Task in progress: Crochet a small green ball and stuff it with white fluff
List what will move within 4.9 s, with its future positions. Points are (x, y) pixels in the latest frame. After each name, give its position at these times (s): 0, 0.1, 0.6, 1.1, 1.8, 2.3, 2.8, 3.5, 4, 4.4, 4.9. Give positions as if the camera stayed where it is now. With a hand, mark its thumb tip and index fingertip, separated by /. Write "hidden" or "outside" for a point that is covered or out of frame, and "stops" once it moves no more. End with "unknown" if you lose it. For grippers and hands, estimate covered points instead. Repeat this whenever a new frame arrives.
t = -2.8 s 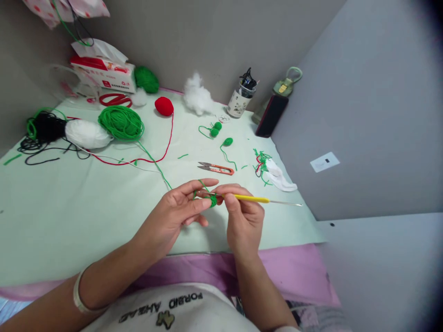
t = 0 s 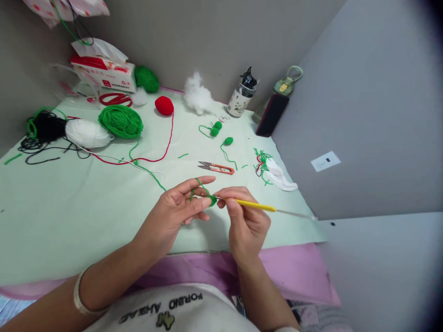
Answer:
yellow-handled crochet hook: (256, 205) (232, 232) (257, 200) (258, 224) (239, 229) (255, 194) (240, 236) (233, 238) (254, 193) (267, 208) (225, 248)
right hand: (224, 199)/(214, 197) (216, 206)/(207, 198) (232, 194)/(222, 194) (224, 209)/(212, 203) (217, 204)/(207, 197) (234, 189)/(223, 192) (214, 212)/(205, 204) (218, 207)/(208, 200) (239, 191)/(228, 196) (239, 204)/(225, 202) (214, 212)/(204, 205)

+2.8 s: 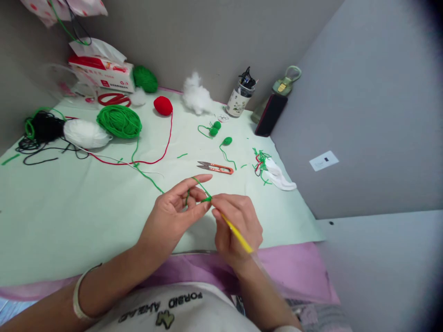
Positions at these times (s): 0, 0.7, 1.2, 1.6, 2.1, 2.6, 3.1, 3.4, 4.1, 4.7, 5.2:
yellow-handled crochet hook: (239, 236) (233, 238) (253, 193) (266, 208) (225, 247) (254, 209) (253, 200) (260, 196) (244, 237) (264, 207) (265, 202)
left hand: (214, 199)/(211, 177) (213, 194)/(219, 184) (214, 202)/(218, 186) (209, 201)/(212, 180) (216, 205)/(214, 178) (216, 199)/(215, 180) (216, 199)/(219, 184) (211, 199)/(215, 184) (212, 200)/(209, 175) (213, 200)/(216, 176) (209, 195)/(216, 182)
right hand: (214, 212)/(205, 204) (217, 207)/(208, 200) (239, 191)/(227, 196) (238, 204)/(225, 202) (214, 212)/(204, 205) (224, 202)/(215, 199) (232, 194)/(221, 194) (240, 195)/(227, 197) (217, 215)/(207, 204) (238, 200)/(227, 200) (240, 196)/(230, 195)

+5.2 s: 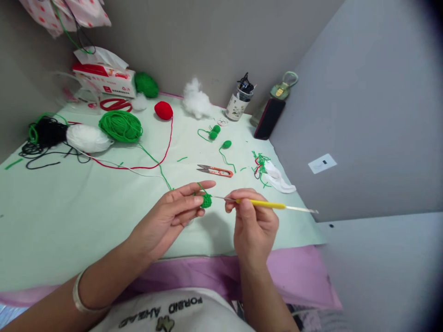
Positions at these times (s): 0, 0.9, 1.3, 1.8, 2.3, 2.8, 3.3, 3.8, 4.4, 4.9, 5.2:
yellow-handled crochet hook: (263, 204) (265, 213) (224, 249) (258, 210) (251, 203) (260, 219) (252, 205) (259, 201) (257, 201) (266, 208) (265, 207)
left hand: (209, 198)/(215, 184) (209, 205)/(211, 186) (216, 206)/(211, 180) (216, 202)/(216, 183) (216, 203)/(217, 185) (213, 204)/(212, 186) (217, 201)/(216, 181) (211, 197)/(213, 183) (217, 200)/(216, 185) stops
right hand: (238, 198)/(229, 198) (235, 209)/(224, 205) (214, 215)/(204, 208) (227, 203)/(217, 199) (231, 196)/(221, 198) (228, 209)/(216, 204) (232, 199)/(220, 201) (239, 198)/(229, 198) (239, 197)/(229, 197) (246, 202)/(234, 201) (246, 202)/(232, 201)

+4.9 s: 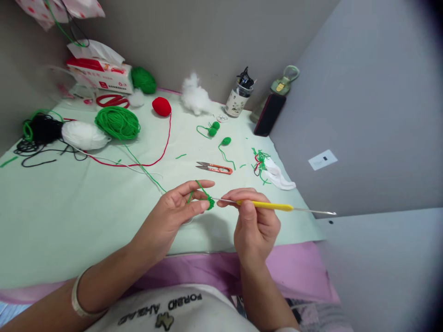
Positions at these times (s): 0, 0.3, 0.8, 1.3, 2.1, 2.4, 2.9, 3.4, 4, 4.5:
yellow-handled crochet hook: (267, 206) (265, 204) (261, 196) (257, 207) (253, 197) (258, 196) (224, 247) (252, 220) (255, 197) (262, 222)
left hand: (214, 198)/(215, 183) (214, 198)/(214, 183) (215, 202)/(214, 184) (215, 206)/(208, 171) (214, 199)/(218, 183) (211, 199)/(213, 184) (216, 203)/(213, 180) (218, 198)/(216, 177) (213, 199)/(216, 187) (211, 201)/(210, 183)
right hand: (246, 199)/(232, 198) (245, 199)/(230, 198) (245, 194)/(231, 199) (227, 203)/(216, 202) (235, 195)/(222, 195) (240, 195)/(225, 198) (211, 213)/(203, 205) (222, 203)/(212, 198) (237, 193)/(226, 194) (231, 210)/(219, 203)

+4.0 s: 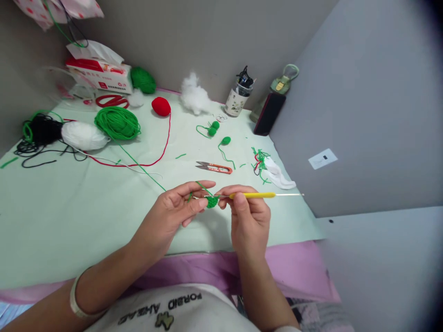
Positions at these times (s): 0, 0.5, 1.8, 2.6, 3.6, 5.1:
yellow-handled crochet hook: (254, 196) (260, 220) (252, 193) (253, 222) (253, 193) (257, 191)
right hand: (236, 192)/(225, 193) (230, 209)/(218, 202) (234, 191)/(223, 193) (224, 206)/(214, 198) (236, 191)/(225, 193) (246, 188)/(234, 195)

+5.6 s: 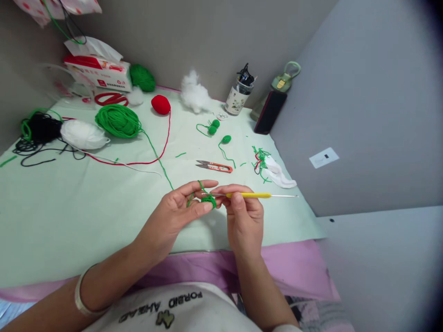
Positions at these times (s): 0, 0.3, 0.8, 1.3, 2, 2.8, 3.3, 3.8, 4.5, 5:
yellow-handled crochet hook: (251, 196) (260, 195) (265, 205) (261, 197) (255, 198) (263, 203) (263, 205) (254, 197) (263, 216) (259, 201)
left hand: (215, 200)/(217, 183) (211, 194)/(211, 181) (212, 194)/(212, 180) (212, 200)/(209, 173) (214, 209)/(204, 168) (212, 197)/(208, 196) (213, 199)/(209, 182) (213, 200)/(208, 172) (211, 194)/(212, 178) (215, 198)/(210, 171)
right hand: (234, 192)/(222, 191) (244, 190)/(232, 190) (243, 199)/(230, 198) (238, 196)/(225, 200) (240, 193)/(229, 195) (242, 198)/(228, 198) (243, 198)/(229, 198) (238, 193)/(226, 196) (233, 204)/(221, 198) (239, 195)/(227, 197)

